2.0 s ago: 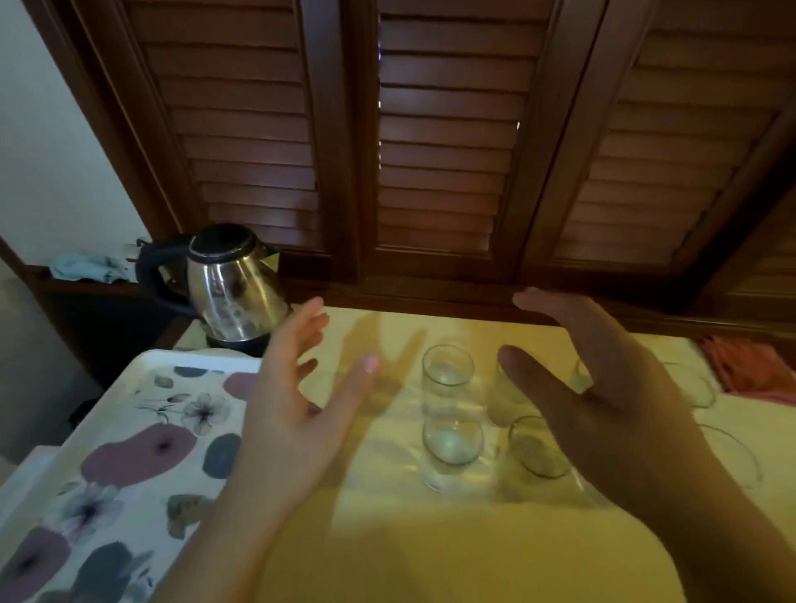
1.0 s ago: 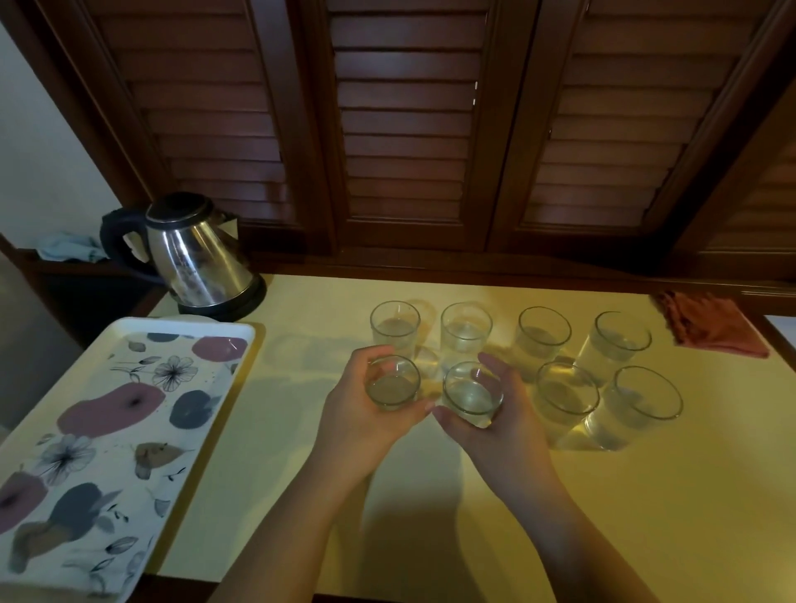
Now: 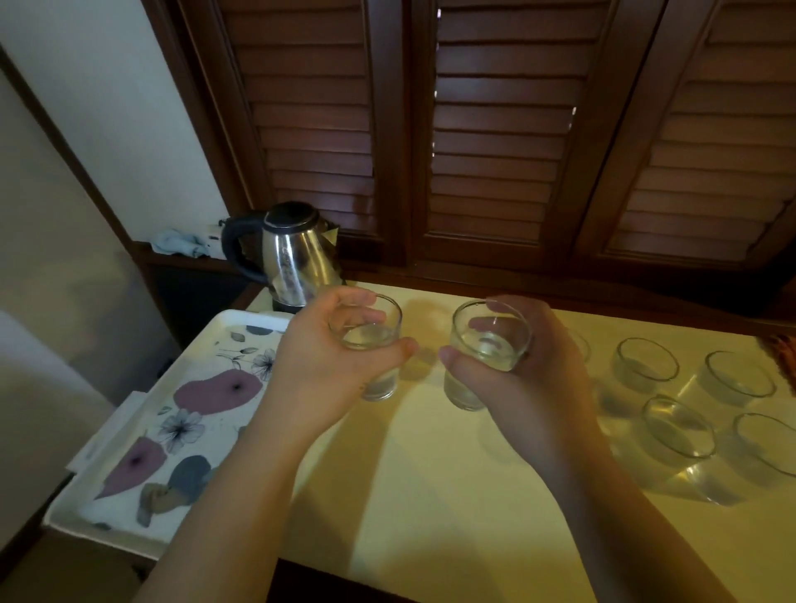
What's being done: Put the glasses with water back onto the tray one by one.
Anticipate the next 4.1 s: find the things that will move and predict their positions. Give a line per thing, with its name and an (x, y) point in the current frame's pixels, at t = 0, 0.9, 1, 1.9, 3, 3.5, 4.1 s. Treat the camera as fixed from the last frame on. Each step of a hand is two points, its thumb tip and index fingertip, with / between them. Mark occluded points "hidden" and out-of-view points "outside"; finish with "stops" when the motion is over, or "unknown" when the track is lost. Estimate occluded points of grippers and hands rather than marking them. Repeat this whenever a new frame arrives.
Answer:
clear drinking glass: (371, 344) (230, 315) stops
clear drinking glass: (483, 352) (293, 318) (297, 320) (304, 326) stops
clear drinking glass: (486, 349) (486, 349) (486, 349) (486, 349) (484, 348) (481, 349) (354, 351)
clear drinking glass: (572, 352) (572, 352) (572, 352) (572, 352) (555, 358) (551, 358) (445, 348)
left hand: (414, 347)/(378, 301) (254, 315)/(230, 287) (257, 315)/(233, 289) (225, 306)/(174, 276) (526, 357)/(477, 317) (521, 356)/(480, 324) (390, 356)/(354, 318)
right hand: (444, 357)/(487, 305) (258, 323)/(292, 290) (261, 325)/(295, 293) (304, 336)/(328, 321) (519, 356)/(576, 330) (522, 359)/(566, 333) (408, 355)/(455, 312)

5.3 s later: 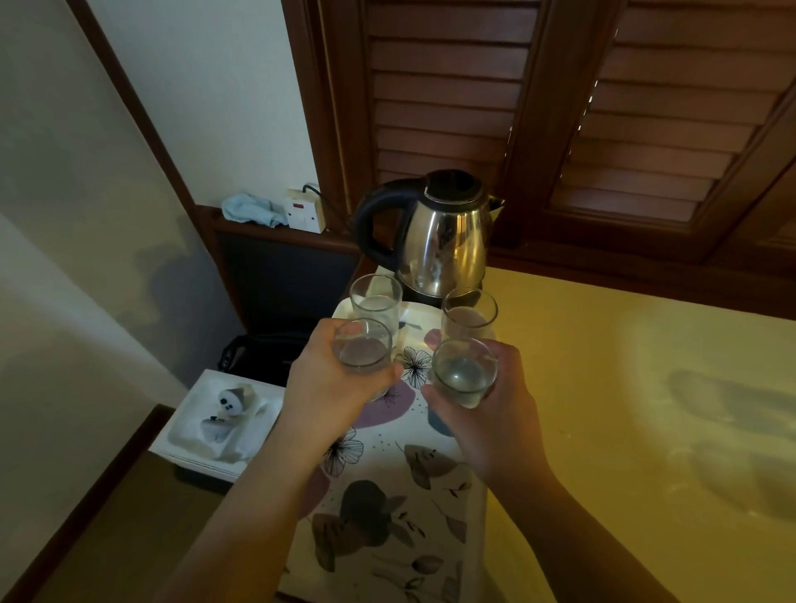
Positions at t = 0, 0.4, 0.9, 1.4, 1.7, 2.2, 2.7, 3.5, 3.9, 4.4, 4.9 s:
clear drinking glass: outside outside outside outside outside outside outside (538, 472) (383, 446) (351, 422) (346, 419)
clear drinking glass: outside outside outside outside outside outside outside (703, 472) (522, 485) (459, 451) (455, 444)
left hand: (400, 368)/(361, 327) (403, 373)/(355, 323) (597, 384)/(523, 302) outside outside outside outside (671, 519)/(572, 437) (457, 469)/(388, 409) (407, 434)/(345, 387) (394, 431)/(341, 389)
right hand: (427, 393)/(471, 348) (422, 396)/(469, 344) (613, 373)/(645, 326) outside outside outside outside (685, 517)/(712, 420) (490, 537)/(518, 440) (419, 485)/(454, 409) (418, 474)/(457, 407)

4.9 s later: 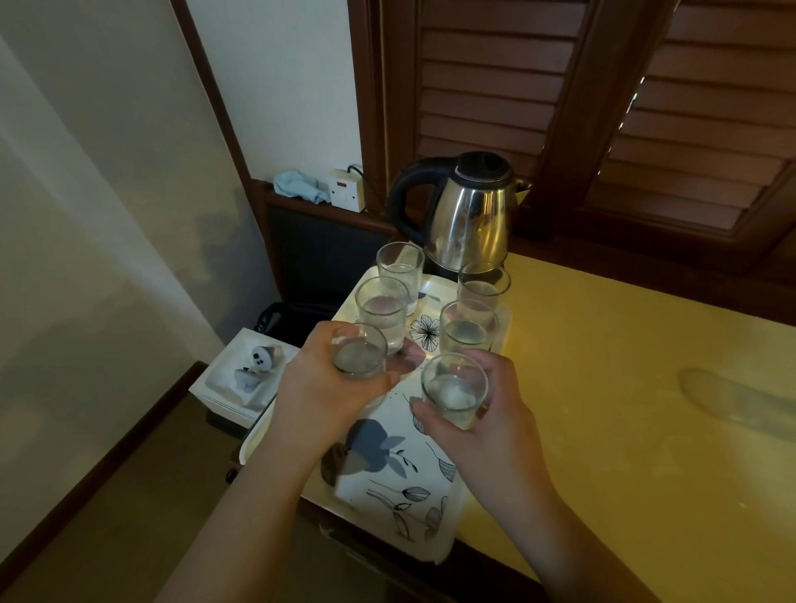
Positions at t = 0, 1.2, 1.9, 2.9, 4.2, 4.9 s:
clear drinking glass: outside outside outside (738, 420) (327, 433) (328, 425)
clear drinking glass: outside outside outside outside (436, 477) (421, 467)
left hand: (400, 373)/(358, 332) outside outside outside/(755, 373) (380, 441)/(326, 391) (377, 433)/(325, 384)
right hand: (415, 407)/(458, 356) outside outside outside (380, 520)/(426, 434) (366, 503)/(417, 425)

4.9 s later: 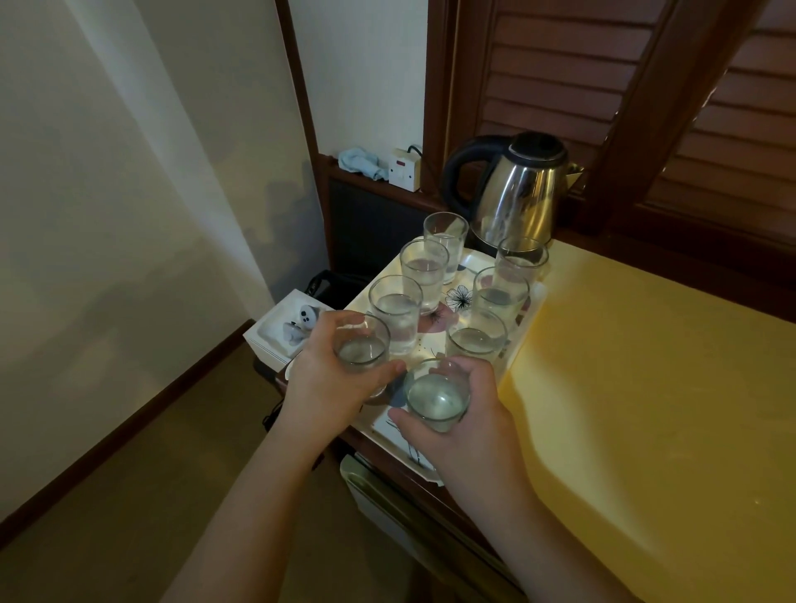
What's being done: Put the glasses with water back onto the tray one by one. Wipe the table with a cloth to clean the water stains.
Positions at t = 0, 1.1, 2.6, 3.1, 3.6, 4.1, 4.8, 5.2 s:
clear drinking glass: (438, 398) (409, 399) stops
red cloth: hidden hidden outside (696, 350) (762, 393) (710, 488) outside outside
left hand: (403, 365)/(364, 318) (726, 441)/(672, 312) outside (664, 456)/(643, 408) (649, 458)/(614, 413) (649, 399)/(621, 376) (710, 433)/(689, 406) (716, 437)/(697, 407)
right hand: (386, 416)/(439, 362) (770, 403)/(743, 380) outside (634, 343)/(612, 314) (729, 448)/(707, 398) (631, 493)/(597, 449) (795, 454)/(761, 412) outside

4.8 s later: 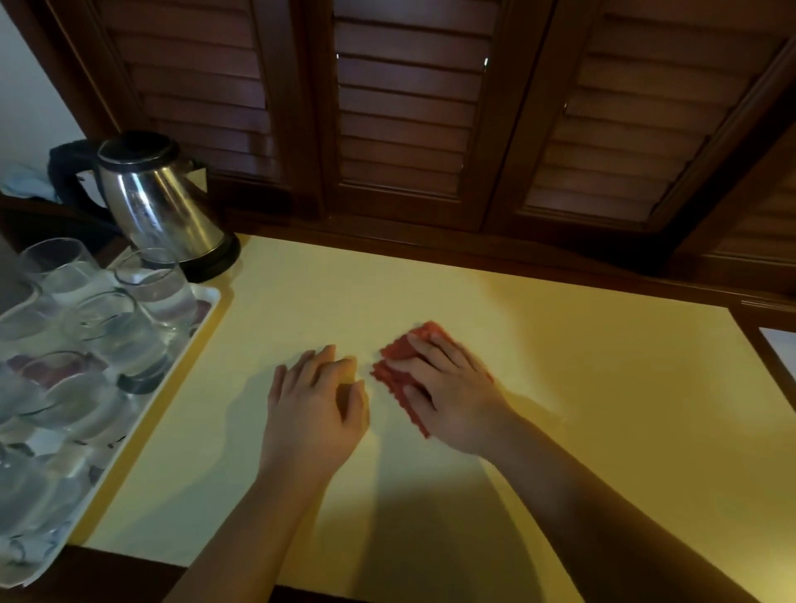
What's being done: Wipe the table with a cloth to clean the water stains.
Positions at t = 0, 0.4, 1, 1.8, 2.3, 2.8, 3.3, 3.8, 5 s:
red cloth: (427, 375) (506, 321) (612, 354) (703, 390) (562, 436) (644, 331) (690, 494) (445, 425) (376, 332)
left hand: (352, 388)/(349, 366) (356, 389)/(352, 366) (411, 379)/(403, 359) (445, 366)/(435, 345) (451, 366)/(436, 346) (447, 365)/(435, 347) (446, 363)/(433, 358) (379, 423)/(382, 402) (254, 448)/(225, 387)
right hand: (409, 381)/(392, 353) (480, 319)/(478, 300) (588, 355)/(586, 333) (680, 403)/(672, 373) (551, 459)/(523, 421) (617, 321)/(614, 298) (675, 498)/(660, 451) (409, 427)/(405, 388) (358, 343)/(352, 318)

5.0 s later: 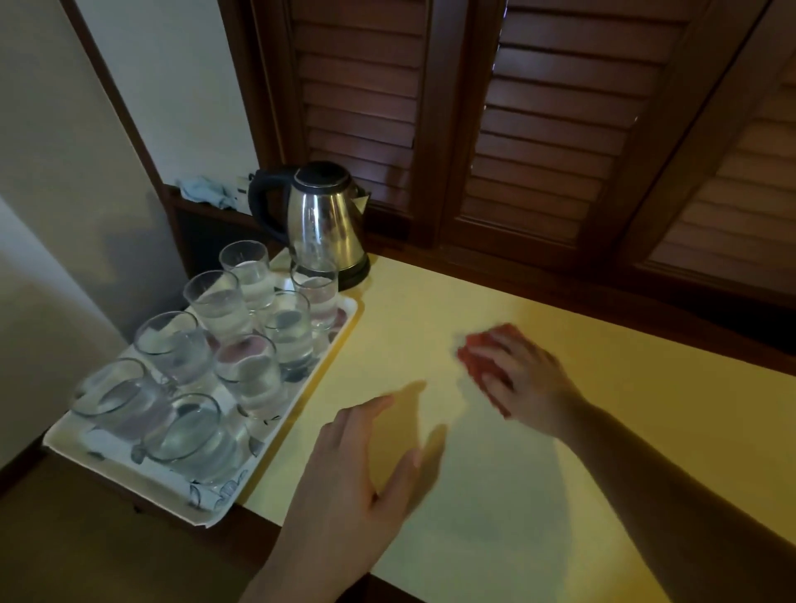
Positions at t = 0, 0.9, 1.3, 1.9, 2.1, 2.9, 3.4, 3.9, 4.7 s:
red cloth: (500, 366) (569, 349) (780, 434) (743, 514) outside outside (691, 565) (755, 475) (608, 375)
left hand: (419, 453)/(397, 392) (482, 380)/(460, 356) (471, 384)/(461, 360) (561, 399)/(548, 375) (562, 398)/(544, 375) (565, 401)/(550, 375) (555, 400)/(546, 376) (551, 403)/(553, 389) (479, 454)/(476, 412)
right hand: (483, 373)/(474, 348) (544, 343)/(540, 322) (757, 431)/(749, 401) (727, 538)/(696, 494) outside outside outside/(651, 558) (713, 455)/(716, 421) (572, 356)/(578, 332)

